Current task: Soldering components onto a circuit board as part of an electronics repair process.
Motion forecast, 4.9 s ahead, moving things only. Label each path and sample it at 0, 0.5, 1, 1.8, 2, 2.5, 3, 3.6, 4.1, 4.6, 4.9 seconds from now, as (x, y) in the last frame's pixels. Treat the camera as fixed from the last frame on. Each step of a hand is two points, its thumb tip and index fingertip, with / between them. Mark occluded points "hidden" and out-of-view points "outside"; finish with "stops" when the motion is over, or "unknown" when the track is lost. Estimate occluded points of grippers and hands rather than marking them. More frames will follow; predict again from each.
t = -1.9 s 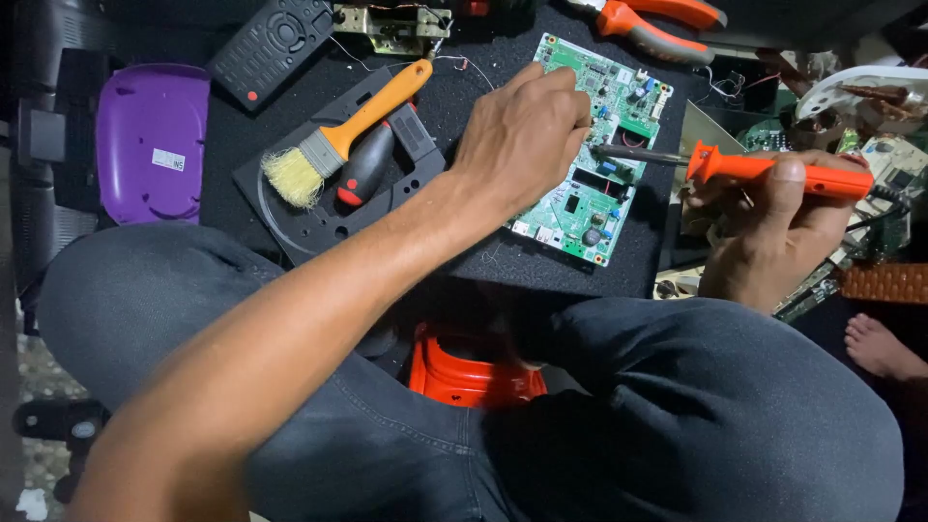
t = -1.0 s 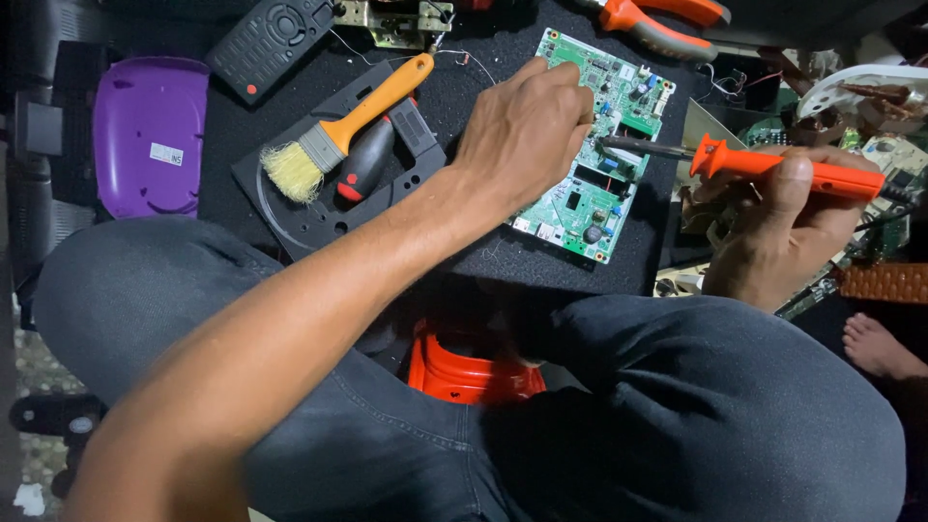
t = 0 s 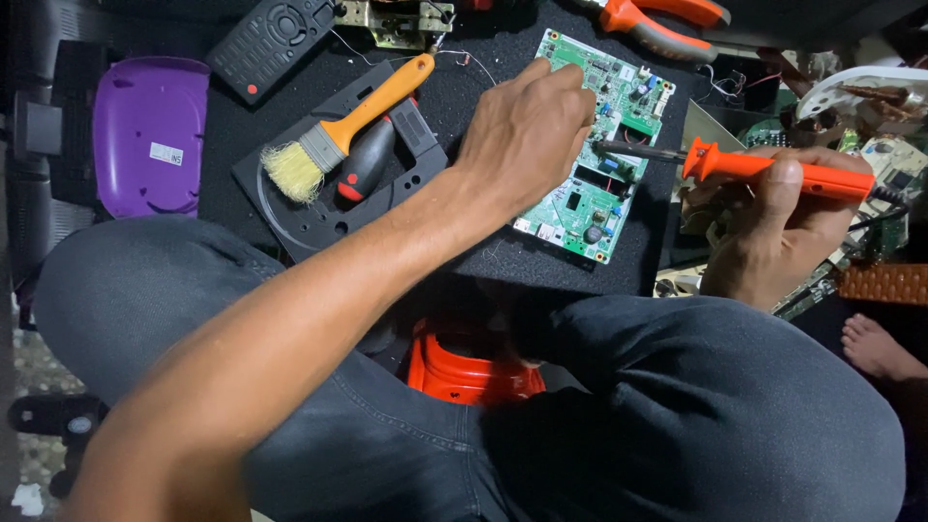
orange soldering iron: (729, 164) (737, 163) (745, 168) (794, 183) (808, 186) (817, 189) (816, 189) (813, 193) (812, 204) (791, 222) (789, 224)
left hand: (588, 119)/(570, 128) (586, 111)/(564, 135) (585, 113)/(564, 136) (583, 111)/(562, 134) (584, 112)/(562, 135) (583, 112)/(562, 133) (585, 120)/(566, 135) (570, 101)/(569, 119) (563, 68)/(549, 95) (560, 113)/(583, 104) (564, 132)/(570, 120)
right hand: (788, 160)/(787, 160) (794, 164)/(796, 158) (805, 169)/(809, 163) (854, 206)/(866, 192) (864, 214)/(878, 201) (886, 233)/(876, 232) (888, 231)/(880, 229) (889, 231)/(878, 225) (877, 244)/(858, 241) (853, 253)/(843, 247) (854, 254)/(841, 249)

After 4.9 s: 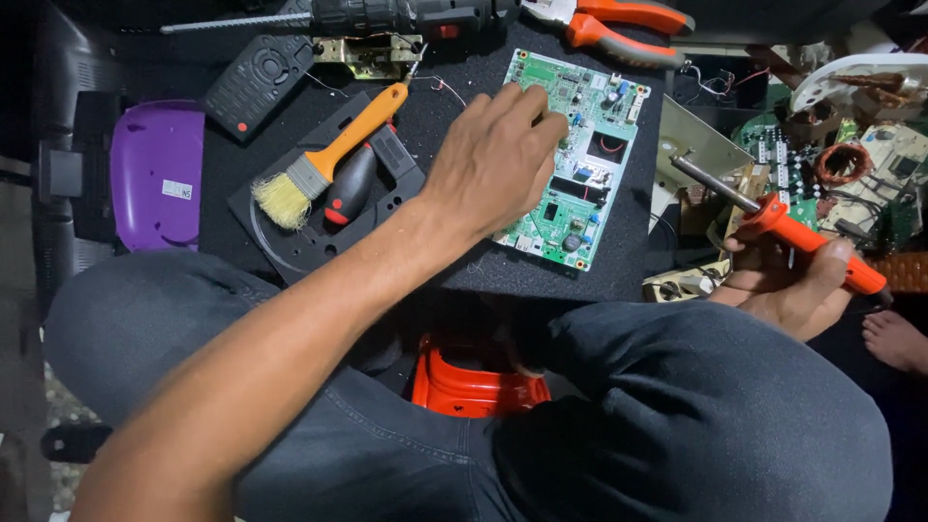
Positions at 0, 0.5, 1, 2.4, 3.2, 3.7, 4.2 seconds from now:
orange soldering iron: (777, 220) (770, 221) (769, 221) hidden (886, 48) (897, 30) (878, 28)
left hand: (545, 145)/(549, 134) (543, 149)/(548, 141) (543, 144)/(561, 122) (433, 49)/(417, 47) (448, 84)/(453, 96) (478, 76)/(471, 80) (470, 77)/(478, 98)

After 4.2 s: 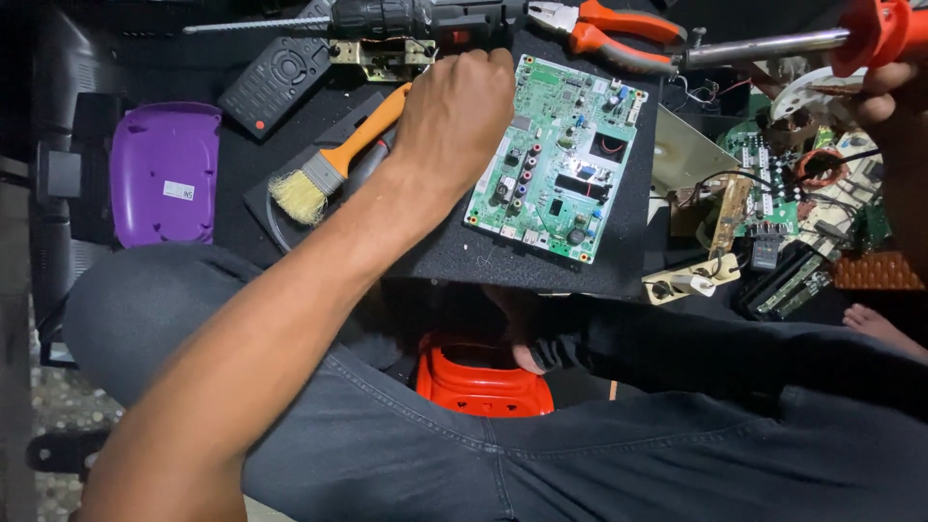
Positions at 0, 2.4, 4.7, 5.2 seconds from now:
orange soldering iron: (856, 35) (820, 56) hidden (783, 74)
left hand: (479, 76)/(486, 95) (539, 153)/(544, 142) (512, 160)/(514, 175) (529, 160)/(528, 177)
right hand: (901, 99)/(888, 60) (908, 41)/(865, 44) unknown

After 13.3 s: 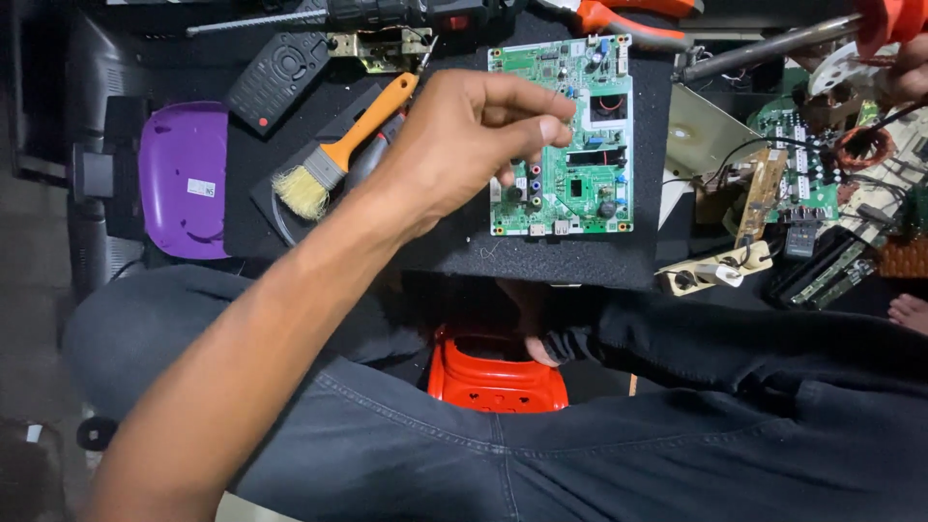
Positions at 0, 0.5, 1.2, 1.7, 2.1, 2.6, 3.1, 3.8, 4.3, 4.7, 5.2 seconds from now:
orange soldering iron: hidden hidden (844, 5) (707, 123) (693, 125) (696, 110) (643, 154) (694, 137) (677, 152) (687, 153) (689, 140)
thin solder wire: hidden (550, 84) (551, 52) (518, 83) (524, 98) (532, 114) (525, 111) (523, 110) (529, 116) (555, 146) (554, 150)
left hand: (560, 129)/(573, 114) (541, 124)/(552, 108) (556, 104)/(563, 88) (590, 121)/(599, 98) (594, 124)/(600, 103) (600, 123)/(600, 109) (591, 130)/(595, 124) (588, 133)/(593, 123) (599, 145)/(603, 133) (603, 144)/(611, 142) (603, 141)/(608, 158)

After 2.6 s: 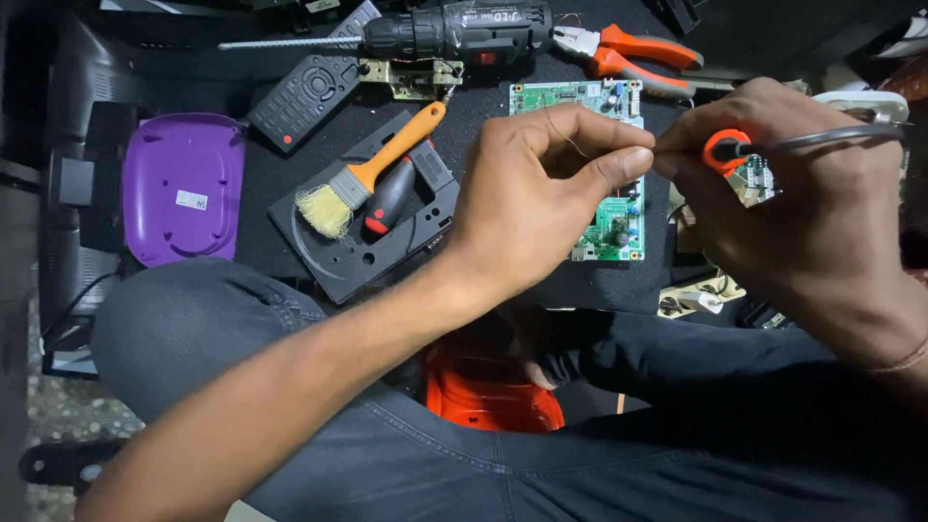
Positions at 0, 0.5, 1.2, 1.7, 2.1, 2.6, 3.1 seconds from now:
orange soldering iron: (726, 151) (673, 187) (729, 174) (710, 187) (718, 189) (723, 177) (713, 180)
thin solder wire: (577, 146) (563, 143) (568, 142) (573, 148) (596, 176) stops
left hand: (647, 158)/(646, 146) (627, 164)/(627, 158) (630, 166)/(632, 157) (639, 177)/(641, 167) (649, 177)/(647, 175) (648, 174)/(644, 189) (646, 172)/(641, 189)
right hand: (664, 148)/(677, 145) (685, 158)/(657, 158) (670, 149)/(681, 139) (656, 178)/(662, 153) (672, 179)/(670, 156) (650, 181)/(673, 165) (651, 168)/(676, 165)

